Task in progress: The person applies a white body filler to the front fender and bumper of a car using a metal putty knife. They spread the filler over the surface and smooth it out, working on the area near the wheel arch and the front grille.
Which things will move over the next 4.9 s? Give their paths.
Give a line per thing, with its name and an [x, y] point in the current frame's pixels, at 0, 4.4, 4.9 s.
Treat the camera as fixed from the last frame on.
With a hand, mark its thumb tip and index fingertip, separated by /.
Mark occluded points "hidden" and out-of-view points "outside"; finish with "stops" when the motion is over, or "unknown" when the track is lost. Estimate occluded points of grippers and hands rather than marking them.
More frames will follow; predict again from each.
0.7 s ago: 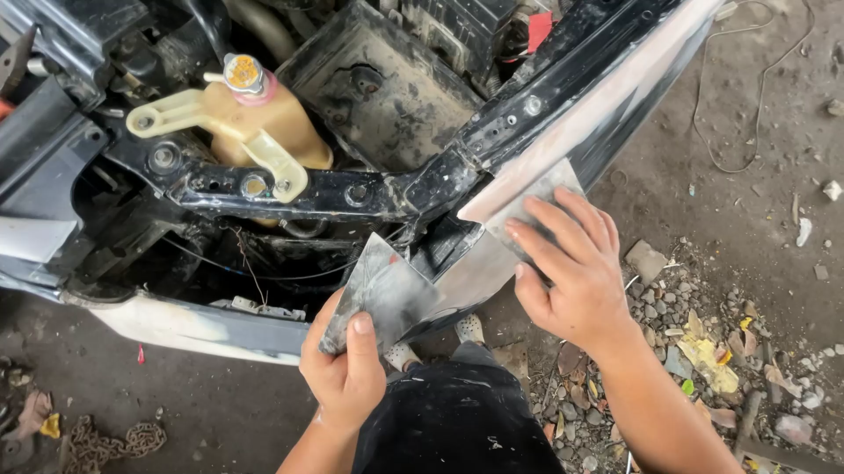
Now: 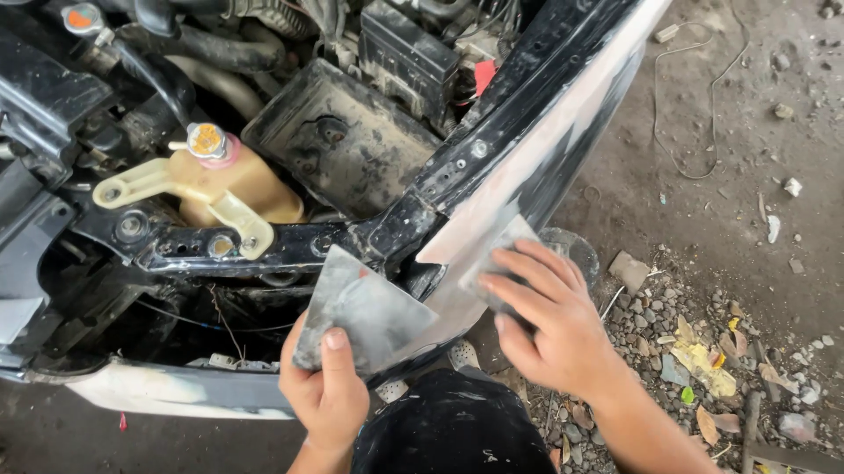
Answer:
metal putty blade coated with pinkish filler: [505, 267] [629, 57] [652, 59]
right hand: [501, 318]/[480, 285] [649, 40]/[631, 53] [675, 39]/[654, 59]

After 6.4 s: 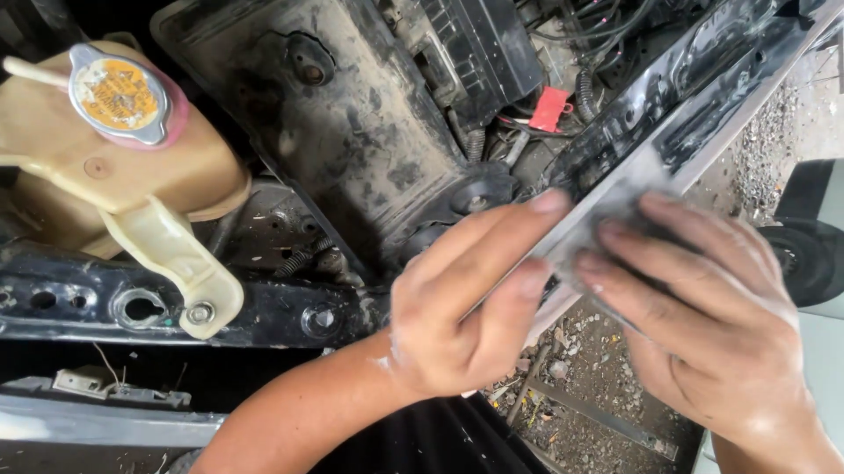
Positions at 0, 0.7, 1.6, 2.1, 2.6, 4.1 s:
grey metal putty blade with red spot: [554, 234] [417, 271] [403, 294] [403, 298] [404, 295] [469, 218]
metal putty blade coated with pinkish filler: [620, 230] [610, 309] [663, 236] [668, 251] [677, 239] [522, 270]
left hand: [536, 263]/[544, 208] [392, 300]/[402, 256] [375, 306]/[381, 275] [372, 311]/[373, 285] [376, 309]/[377, 284] [409, 329]/[432, 176]
right hand: [608, 280]/[589, 263] [672, 330]/[608, 294] [705, 251]/[653, 225] [710, 276]/[658, 244] [729, 260]/[671, 230] [504, 312]/[489, 289]

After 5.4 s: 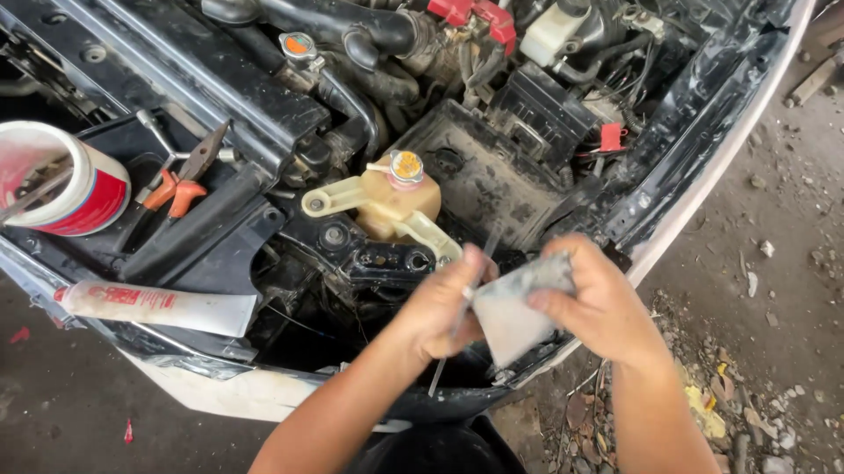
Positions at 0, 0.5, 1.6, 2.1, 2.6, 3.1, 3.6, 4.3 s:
grey metal putty blade with red spot: [464, 305] [513, 281] [474, 236] [537, 236] [530, 236] [526, 272] [524, 288] [535, 357]
metal putty blade coated with pinkish filler: [524, 305] [586, 235] [583, 274] [612, 227] [745, 128] [722, 172] [738, 175] [732, 182]
left hand: [468, 252]/[492, 275] [481, 261]/[496, 252] [453, 245]/[453, 229] [512, 248]/[509, 225] [507, 247]/[506, 235] [506, 268]/[501, 268] [513, 277]/[508, 278] [496, 356]/[494, 349]
right hand: [535, 290]/[542, 264] [619, 261]/[627, 193] [581, 316]/[590, 287] [597, 285]/[589, 246] [756, 153]/[733, 135] [762, 159]/[700, 172] [797, 152]/[715, 172] [805, 165]/[718, 179]

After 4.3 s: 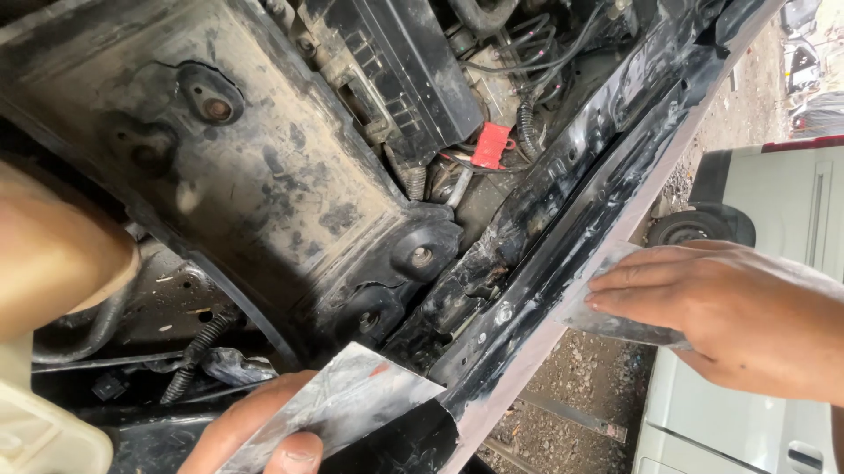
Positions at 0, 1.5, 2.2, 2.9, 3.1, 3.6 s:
grey metal putty blade with red spot: [336, 411] [337, 408] [348, 420] outside outside [334, 443]
metal putty blade coated with pinkish filler: [617, 305] [593, 325] [634, 361] outside outside [667, 329]
left hand: [282, 420]/[286, 393] [303, 445]/[299, 393] [307, 459]/[316, 397] outside outside [271, 473]/[304, 403]
right hand: [698, 326]/[603, 295] [672, 358]/[576, 311] [702, 382]/[622, 328] outside outside [691, 356]/[643, 310]

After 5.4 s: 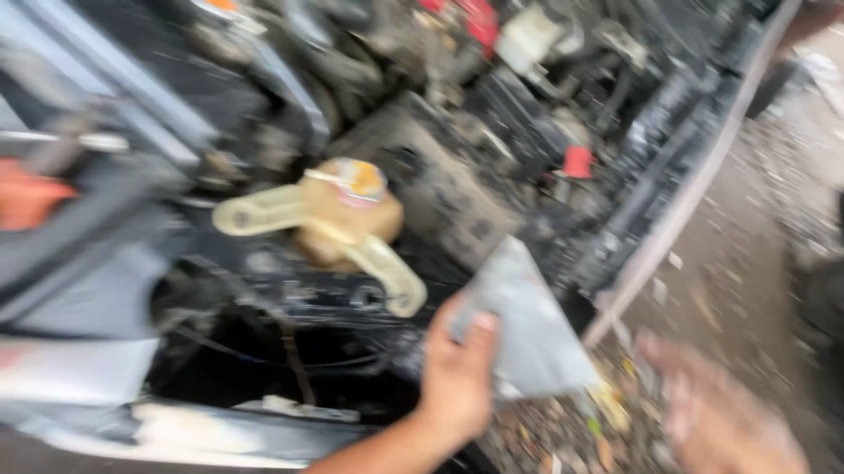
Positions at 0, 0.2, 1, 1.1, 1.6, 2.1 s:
grey metal putty blade with red spot: [524, 327] [513, 370] outside outside outside outside
metal putty blade coated with pinkish filler: [646, 369] [613, 390] outside outside outside outside
left hand: [490, 319]/[491, 296] [477, 345]/[483, 320] outside outside outside outside
right hand: [665, 386]/[660, 340] [582, 369]/[565, 349] outside outside outside outside

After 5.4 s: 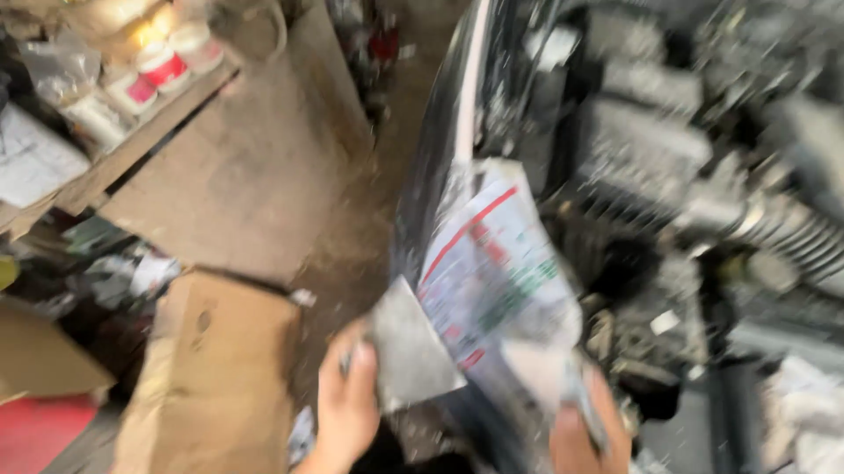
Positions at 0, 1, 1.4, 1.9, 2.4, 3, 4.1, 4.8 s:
grey metal putty blade with red spot: [406, 349] [333, 121] [367, 60] outside outside outside outside outside
metal putty blade coated with pinkish filler: hidden [361, 69] [404, 29] outside outside outside outside outside
left hand: [379, 355]/[389, 331] [315, 95]/[336, 109] [368, 29]/[381, 45] outside outside outside outside outside

